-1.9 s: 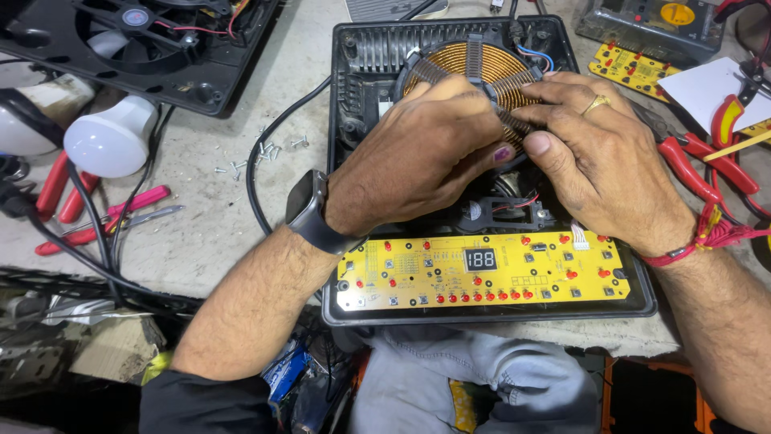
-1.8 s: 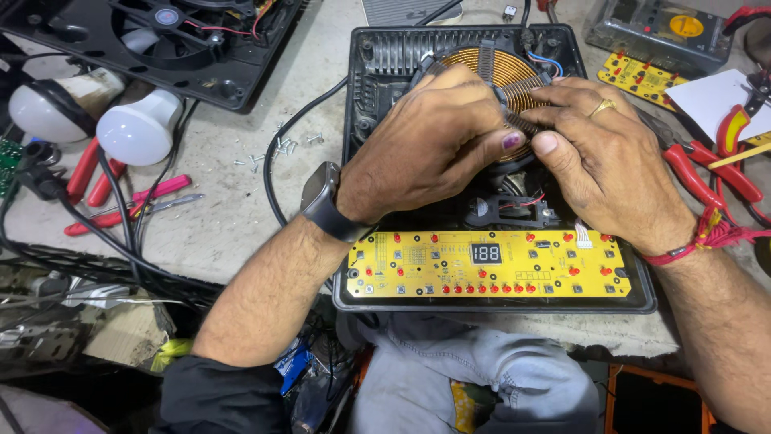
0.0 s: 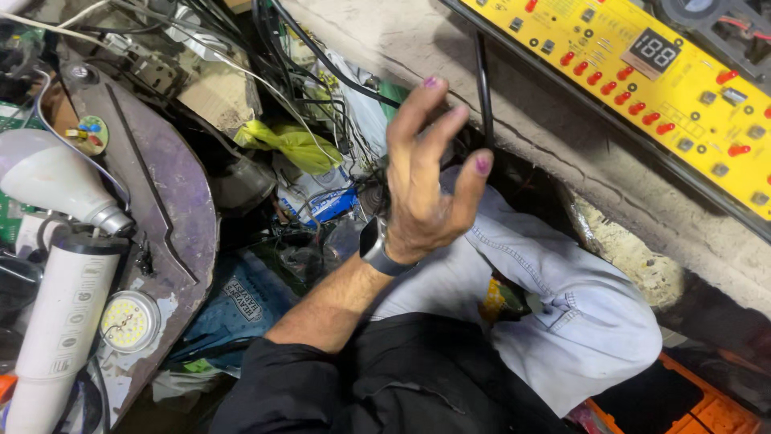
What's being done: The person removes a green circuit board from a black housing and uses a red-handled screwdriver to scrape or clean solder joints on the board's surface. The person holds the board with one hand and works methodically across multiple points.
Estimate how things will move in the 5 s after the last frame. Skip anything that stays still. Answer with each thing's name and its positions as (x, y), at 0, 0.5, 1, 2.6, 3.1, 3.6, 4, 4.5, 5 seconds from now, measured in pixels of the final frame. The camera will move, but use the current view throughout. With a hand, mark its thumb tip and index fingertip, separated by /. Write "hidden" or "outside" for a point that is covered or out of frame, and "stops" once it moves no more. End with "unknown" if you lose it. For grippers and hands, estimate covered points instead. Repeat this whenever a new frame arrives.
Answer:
open black induction cooktop with yellow panel: (675, 60) (675, 60) (675, 60) (675, 60) (675, 60) (675, 60) outside outside outside
black power cord: (485, 115) (485, 115) (341, 112) (372, 158) (345, 115) (395, 114) (467, 35) stops
left hand: (481, 151)/(454, 105) (428, 181)/(420, 164) (288, 42)/(282, 36) (320, 141)/(302, 125) (326, 127)/(311, 115) (382, 186)/(361, 168) (650, 161)/(728, 127) (717, 104)/(738, 96) outside

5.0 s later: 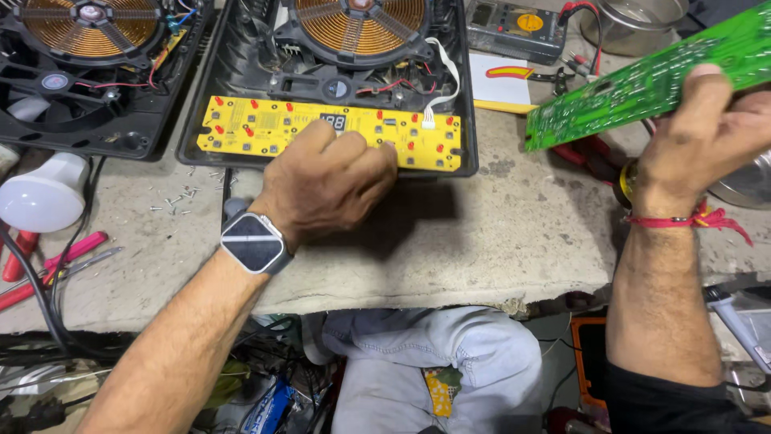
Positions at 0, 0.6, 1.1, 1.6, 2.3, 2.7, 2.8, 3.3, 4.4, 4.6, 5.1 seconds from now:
green and yellow circuit board: (657, 82) (620, 183) (512, 194) (496, 214) (482, 231) (484, 234) (480, 233) (482, 234) (480, 239) (479, 239) (457, 242)
open black induction cooktop with yellow panel: (337, 63) (329, 90) (308, 137) stops
yellow toothbrush: (506, 107) (506, 107) (506, 107) (506, 107) (507, 112) (524, 87) (589, 76) (617, 245) (513, 206) (508, 217) (466, 219)
left hand: (385, 167)/(381, 161) (362, 151)/(371, 140) (396, 277)/(366, 210) (408, 278)/(401, 216) (405, 276)/(410, 216) (403, 275)/(409, 221) (402, 276)/(406, 221) (400, 273)/(411, 220) (430, 283)/(411, 225) (429, 284)/(411, 229) (406, 288)/(386, 187)
right hand: (708, 88)/(697, 86) (689, 200)/(676, 191) (552, 209)/(564, 175) (598, 196)/(596, 189) (539, 119)/(541, 100) (553, 107)/(559, 92) (583, 101)/(595, 83) (636, 225)/(648, 208) (488, 222)/(498, 213) (483, 231)/(490, 221) (449, 236)/(461, 223)

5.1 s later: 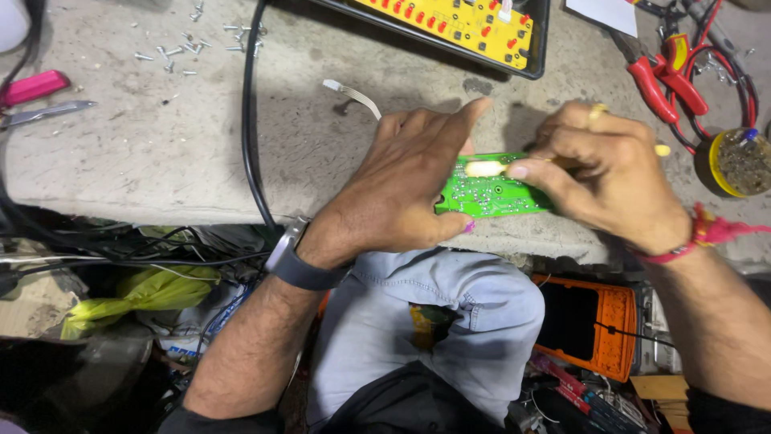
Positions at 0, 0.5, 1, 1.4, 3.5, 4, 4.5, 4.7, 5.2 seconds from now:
green and yellow circuit board: (512, 186) (508, 189) (525, 178) (503, 179) (540, 134) stops
yellow toothbrush: (560, 160) (544, 155) (575, 165) (631, 98) (673, 117) stops
red-handled scraping tool: (27, 117) (27, 117) (27, 117) (27, 117) (27, 117) (17, 140) hidden (517, 303) (700, 222)
left hand: (462, 228)/(474, 99) (464, 226)/(469, 93) (464, 229)/(475, 106) (451, 238)/(481, 149) unknown
right hand: (523, 177)/(539, 165) (486, 178)/(512, 171) (559, 183)/(579, 183) (608, 114)/(618, 105) (697, 167)/(702, 154) (688, 162)/(705, 143) (539, 236)/(636, 219) (490, 281)/(544, 267) (634, 202)/(649, 189)

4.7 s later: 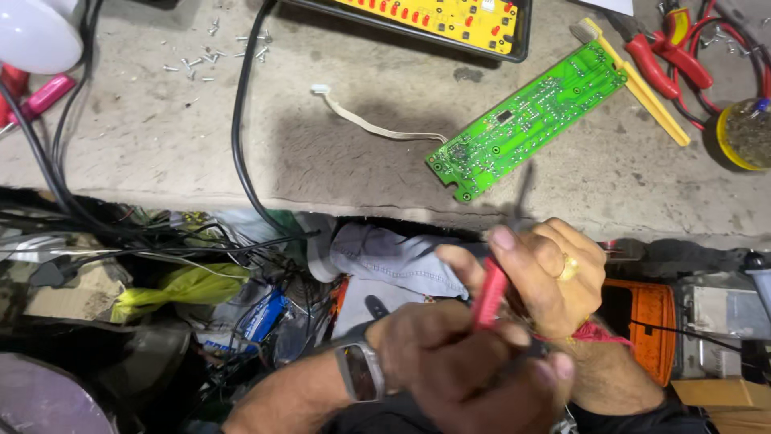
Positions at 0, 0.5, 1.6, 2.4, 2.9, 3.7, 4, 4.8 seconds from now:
green and yellow circuit board: (528, 119) (531, 121) (582, 127) (582, 126) (580, 126) (583, 126) (576, 114) (559, 109)
red-handled scraping tool: (495, 277) (703, 197) (623, 253) (598, 268) (593, 269) (585, 274) (563, 280) (560, 284)
left hand: (550, 369)/(569, 368) (488, 133)/(467, 95) (561, 142)/(577, 93) (562, 140)/(578, 93) (562, 140)/(578, 93) (565, 141)/(580, 95) (564, 128)/(571, 80) (558, 115)/(562, 62)
right hand: (477, 261)/(521, 242) (629, 180)/(645, 166) (547, 220)/(577, 224) (534, 220)/(561, 226) (532, 221)/(560, 227) (525, 228)/(549, 235) (517, 228)/(541, 238) (525, 225)/(547, 237)

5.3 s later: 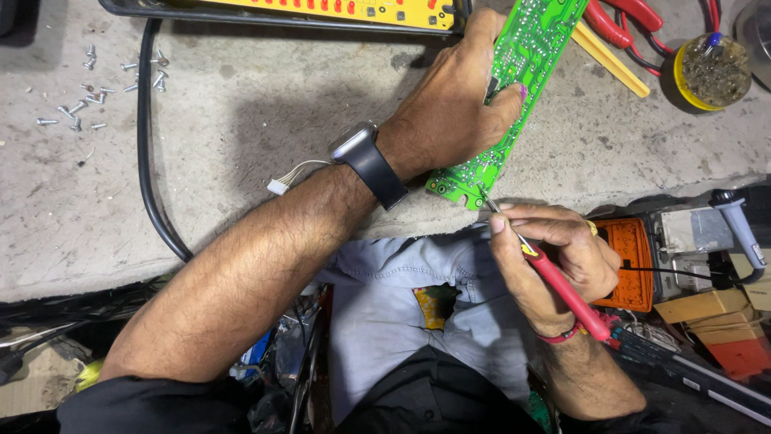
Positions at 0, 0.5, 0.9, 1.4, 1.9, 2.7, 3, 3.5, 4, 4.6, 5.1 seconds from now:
red-handled scraping tool: (548, 271) (557, 266) (551, 271) (554, 266) (587, 250) (567, 248) (556, 253) (559, 251) (555, 255) stops
left hand: (515, 91)/(512, 23) (513, 92)/(511, 18) (517, 88)/(516, 14) (515, 90)/(513, 18) (520, 92)/(521, 40) (519, 91)/(511, 33) (518, 91)/(511, 34) (517, 91)/(508, 35) stops
right hand: (498, 218)/(522, 226) (499, 215)/(524, 224) (494, 218)/(520, 226) (497, 217)/(520, 225) (521, 205)/(547, 211) (510, 198)/(534, 208) (505, 200)/(530, 209) (506, 199)/(529, 207) (502, 200)/(527, 209) stops

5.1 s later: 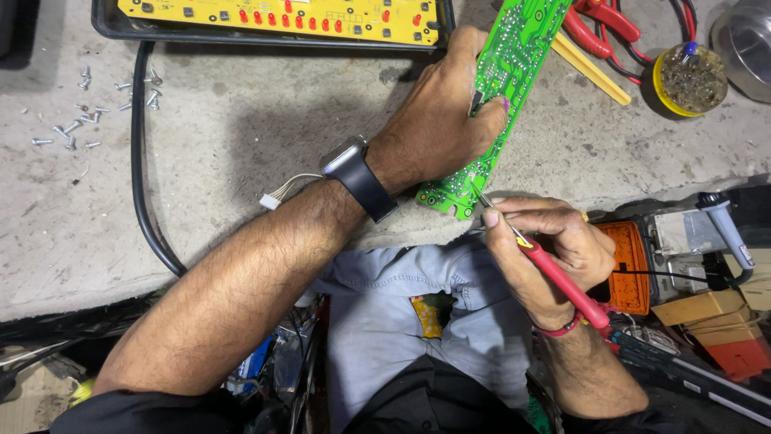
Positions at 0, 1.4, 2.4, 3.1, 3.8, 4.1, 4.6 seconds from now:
green and yellow circuit board: (501, 94) (519, 102) (526, 105) (520, 107) (520, 104) (519, 105) (519, 114)
red-handled scraping tool: (546, 264) (601, 241) (594, 243) (563, 223) (552, 232) (552, 228) (566, 221)
left hand: (497, 100)/(490, 54) (511, 120)/(523, 70) (525, 123)/(531, 91) (511, 109)/(504, 96) (510, 113)/(505, 98) (515, 110)/(509, 96) (508, 119)/(504, 105)
right hand: (494, 211)/(517, 221) (533, 198)/(560, 204) (527, 206)/(554, 212) (492, 188)/(516, 190) (483, 195)/(506, 196) (485, 187)/(506, 190) (494, 183)/(519, 186)

